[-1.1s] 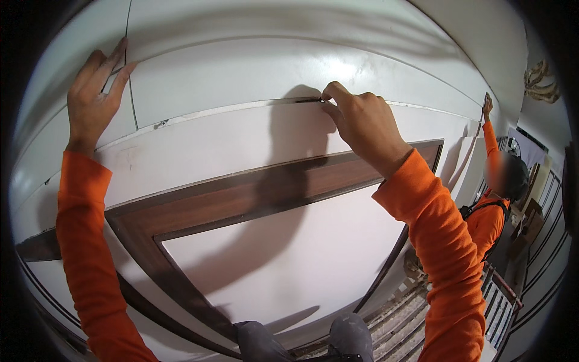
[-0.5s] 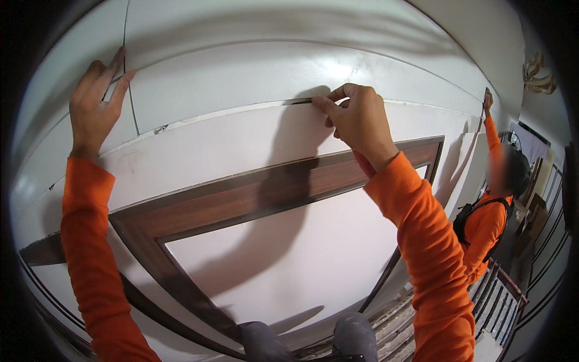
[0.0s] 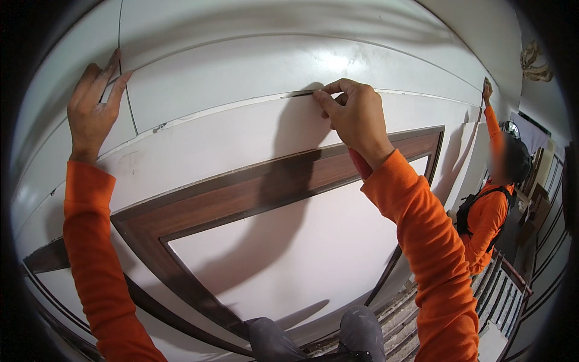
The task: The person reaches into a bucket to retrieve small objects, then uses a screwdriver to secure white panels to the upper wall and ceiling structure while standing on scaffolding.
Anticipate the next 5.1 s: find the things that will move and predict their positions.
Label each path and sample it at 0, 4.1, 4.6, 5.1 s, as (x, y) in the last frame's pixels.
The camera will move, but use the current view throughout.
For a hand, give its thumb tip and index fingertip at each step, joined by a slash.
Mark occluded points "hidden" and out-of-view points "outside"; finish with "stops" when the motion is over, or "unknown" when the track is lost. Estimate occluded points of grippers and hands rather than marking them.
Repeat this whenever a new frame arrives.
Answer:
red and yellow screwdriver: (359, 163) (388, 356) hidden hidden
black screw: (306, 92) hidden (307, 62) (271, 19)
right hand: (320, 94)/(325, 96) (410, 285)/(410, 281) (325, 64)/(326, 55) (286, 15)/(285, 17)

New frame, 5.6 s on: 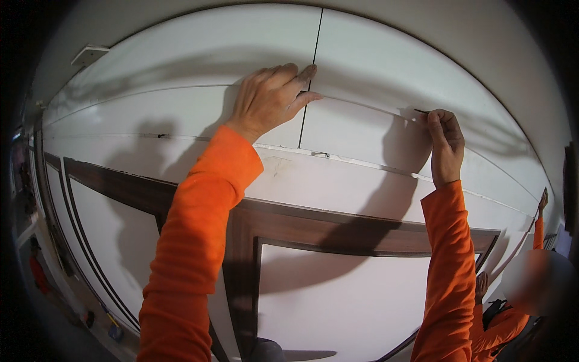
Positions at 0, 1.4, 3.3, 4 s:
black screw: (422, 111) (406, 172) (414, 175) (414, 173)
left hand: (315, 96)/(311, 72) (301, 90)/(306, 69) unknown
right hand: (433, 115)/(429, 114) (419, 182)/(417, 185) (420, 176)/(422, 179) (424, 183)/(426, 180)

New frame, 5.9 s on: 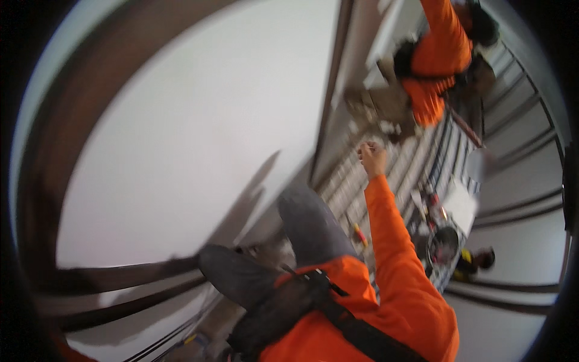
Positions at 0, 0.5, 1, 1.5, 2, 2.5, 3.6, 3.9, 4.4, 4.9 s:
red and yellow screwdriver: (358, 232) (355, 234) outside hidden hidden hidden hidden hidden hidden hidden
right hand: (364, 142)/(361, 144) (354, 235)/(359, 236) (366, 48)/(360, 27) unknown

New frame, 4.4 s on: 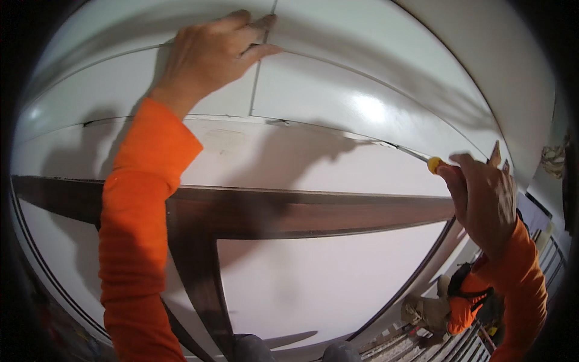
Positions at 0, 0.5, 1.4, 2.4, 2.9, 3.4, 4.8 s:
red and yellow screwdriver: (436, 166) (432, 156) (425, 163) (427, 158) (429, 163) (426, 157) (421, 155)
black screw: (392, 145) (384, 142) (385, 142) (384, 142) (388, 144) (381, 141) (378, 139)
left hand: (268, 50)/(262, 25) (241, 45)/(240, 23) (237, 46)/(246, 24) (263, 49)/(257, 27) (262, 50)/(253, 29) (240, 46)/(248, 23) (232, 45)/(237, 26)
right hand: (450, 174)/(457, 158) (443, 162)/(452, 152) (435, 168)/(443, 163) (440, 171)/(448, 167) (444, 174)/(449, 165) (437, 168)/(449, 160) (439, 166)/(448, 155)

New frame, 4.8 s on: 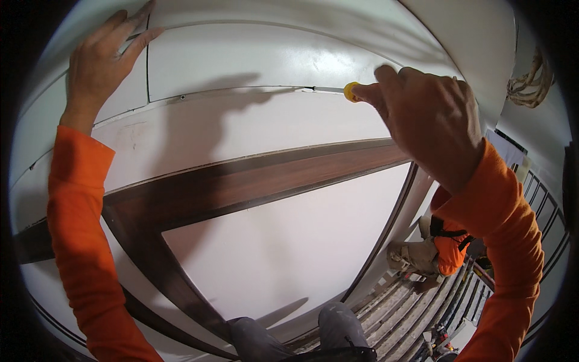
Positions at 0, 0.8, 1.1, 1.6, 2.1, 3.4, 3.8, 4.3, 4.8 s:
red and yellow screwdriver: (354, 92) (352, 97) (354, 93) (349, 95) (350, 96) (372, 285) (351, 264) (339, 303) (338, 295)
black screw: (310, 88) (310, 89) (311, 88) (308, 89) (309, 89) (294, 91) (294, 91) (294, 91) hidden
left hand: (137, 38)/(139, 18) (148, 36)/(145, 12) (156, 33)/(147, 17) (151, 35)/(147, 14) (151, 35)/(144, 15) (269, 317)/(272, 317) (304, 247)/(293, 237) (294, 284)/(294, 281) (302, 274)/(302, 268)
right hand: (380, 102)/(388, 87) (375, 106)/(383, 100) (383, 98)/(388, 96) (376, 102)/(377, 90) (369, 105)/(382, 94) (369, 286)/(364, 289) (357, 268)/(352, 262) (342, 300)/(342, 302) (339, 298)/(337, 290)

